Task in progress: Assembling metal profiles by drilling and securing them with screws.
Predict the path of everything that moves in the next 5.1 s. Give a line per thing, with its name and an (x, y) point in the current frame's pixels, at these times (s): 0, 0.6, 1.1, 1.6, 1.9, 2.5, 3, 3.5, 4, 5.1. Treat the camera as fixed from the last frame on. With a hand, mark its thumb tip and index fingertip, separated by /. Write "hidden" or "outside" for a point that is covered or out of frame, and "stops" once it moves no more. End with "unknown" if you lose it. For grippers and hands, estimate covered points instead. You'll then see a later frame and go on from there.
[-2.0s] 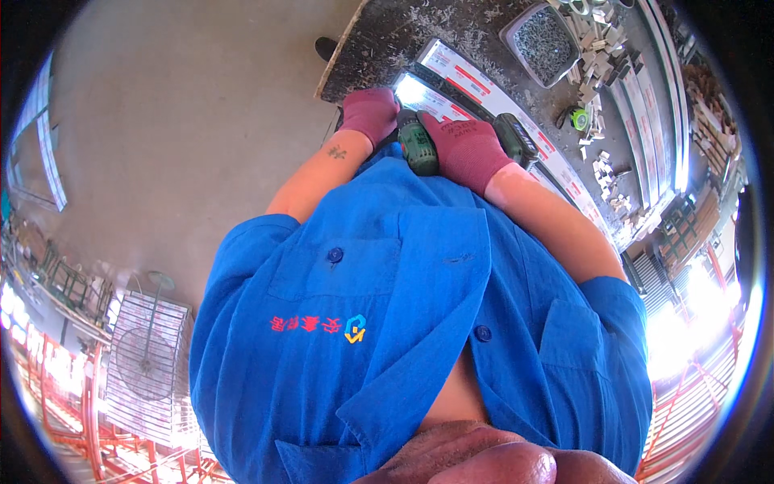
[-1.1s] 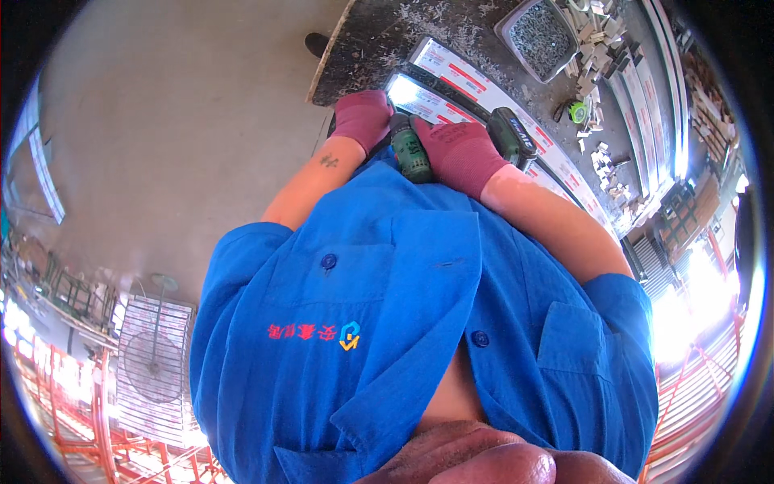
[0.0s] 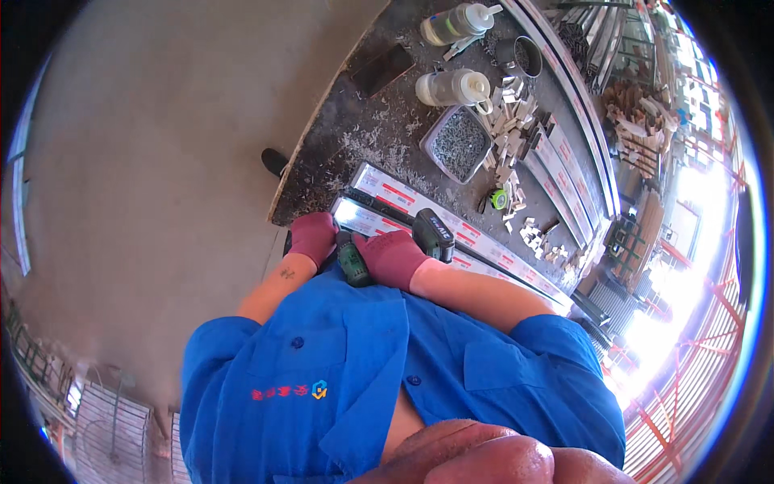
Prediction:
green cordless drill: (385, 249) (421, 257) (481, 228) (480, 202) (486, 208) stops
shorter metal profile with white film: (560, 202) (560, 202) (560, 202) (560, 202) (560, 202) (560, 202) (560, 202) (560, 202) (560, 202) (551, 185)
left hand: (332, 234)/(329, 227) (329, 215)/(316, 212) (305, 213)/(284, 225) (252, 286)/(242, 292) (261, 283)/(252, 281) (244, 277)/(240, 273) (266, 263)/(262, 258) (304, 275)/(298, 270) (368, 308)/(360, 303) (390, 296)/(371, 286)
right hand: (367, 256)/(363, 242) (403, 262)/(399, 237) (468, 227)/(479, 201) (467, 205)/(477, 183) (446, 257)/(456, 240) (380, 325)/(380, 317) (388, 334)/(388, 327) (443, 292)/(445, 282) (533, 199)/(546, 180) (556, 210)/(569, 188)

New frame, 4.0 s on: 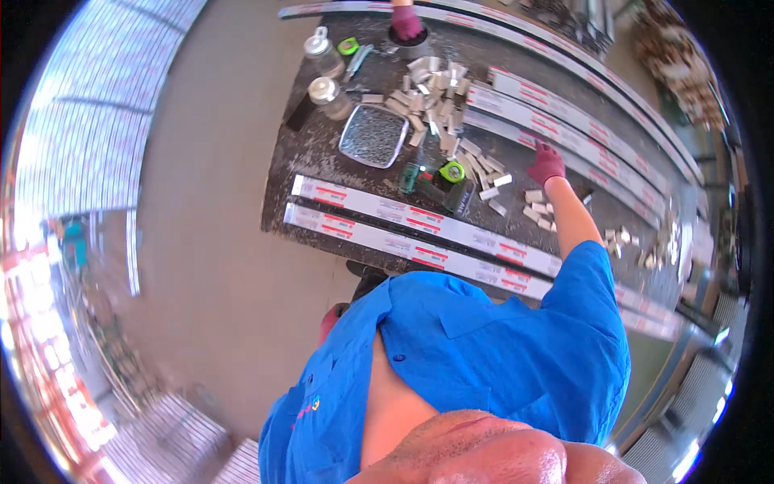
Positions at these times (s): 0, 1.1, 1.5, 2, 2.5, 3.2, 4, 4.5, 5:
long metal profile with white film: (478, 270) (478, 270) (471, 264) (496, 268) (494, 271) (483, 278) (423, 252) (448, 266) (451, 265)
shorter metal profile with white film: (573, 165) (524, 135) (719, 186) outside outside outside (544, 425) (534, 204) (528, 200)
left hand: (347, 311)/(347, 310) (344, 289)/(335, 284) (324, 252)/(316, 226) (314, 235)/(321, 202) (308, 233)/(318, 216) (318, 237)/(324, 215) (300, 237)/(294, 223) (301, 234)/(301, 229) (305, 230)/(307, 226)
right hand: (529, 168)/(535, 138) (540, 159)/(536, 122) unknown

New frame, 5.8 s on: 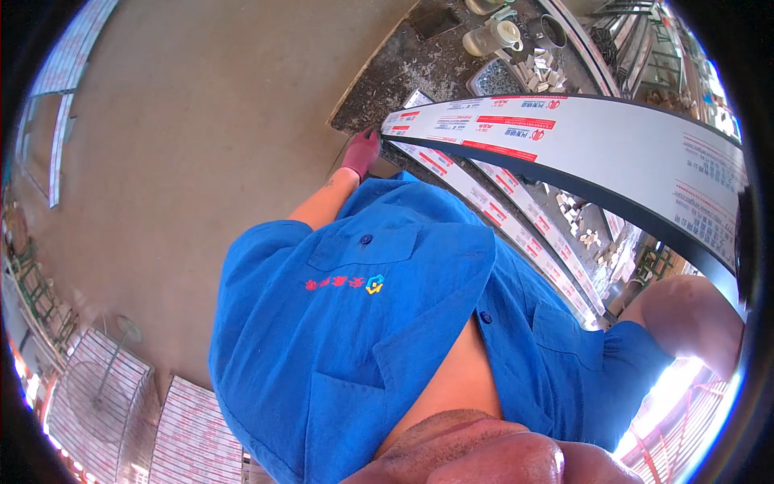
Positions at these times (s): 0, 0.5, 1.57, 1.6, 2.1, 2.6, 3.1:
green cordless drill: (524, 153) (524, 153) (512, 151) (510, 150) (525, 158) (519, 204) (403, 261)
shorter metal profile with white film: (665, 169) (671, 126) hidden hidden hidden hidden (690, 103)
left hand: (374, 131)/(372, 127) (432, 63)/(430, 41) (645, 232)/outside (647, 239)/outside (656, 250)/(654, 61) (642, 240)/(686, 128) (664, 146)/(676, 70)

